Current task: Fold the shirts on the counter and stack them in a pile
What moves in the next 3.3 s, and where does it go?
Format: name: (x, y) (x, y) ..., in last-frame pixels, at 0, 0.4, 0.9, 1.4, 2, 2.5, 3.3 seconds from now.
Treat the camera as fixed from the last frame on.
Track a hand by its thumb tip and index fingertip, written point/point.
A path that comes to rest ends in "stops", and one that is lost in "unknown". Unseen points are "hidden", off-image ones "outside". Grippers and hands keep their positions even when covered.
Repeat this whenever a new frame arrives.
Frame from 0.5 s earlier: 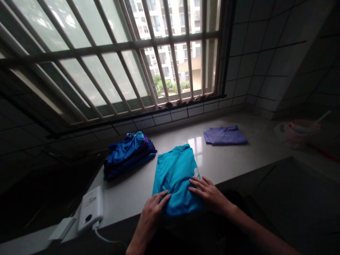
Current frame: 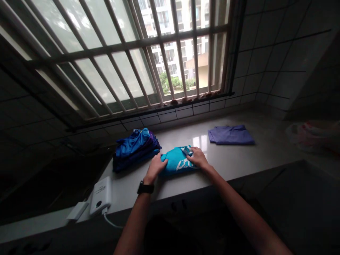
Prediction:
turquoise shirt with white print: (177, 161) (181, 163) (139, 122) (133, 139) (131, 140) (129, 142) (129, 142)
purple shirt: (231, 135) (231, 135) (231, 135) (231, 135) (231, 135) (231, 135) (216, 127)
left hand: (166, 158)/(163, 154) (177, 162)/(171, 157) (127, 120)/(129, 120) (140, 137)/(138, 135) unknown
right hand: (187, 154)/(187, 146) (186, 155)/(186, 147) (189, 154)/(189, 149) (189, 155)/(189, 150) (188, 155)/(187, 149) (189, 153)/(188, 149) (212, 116)/(212, 117)

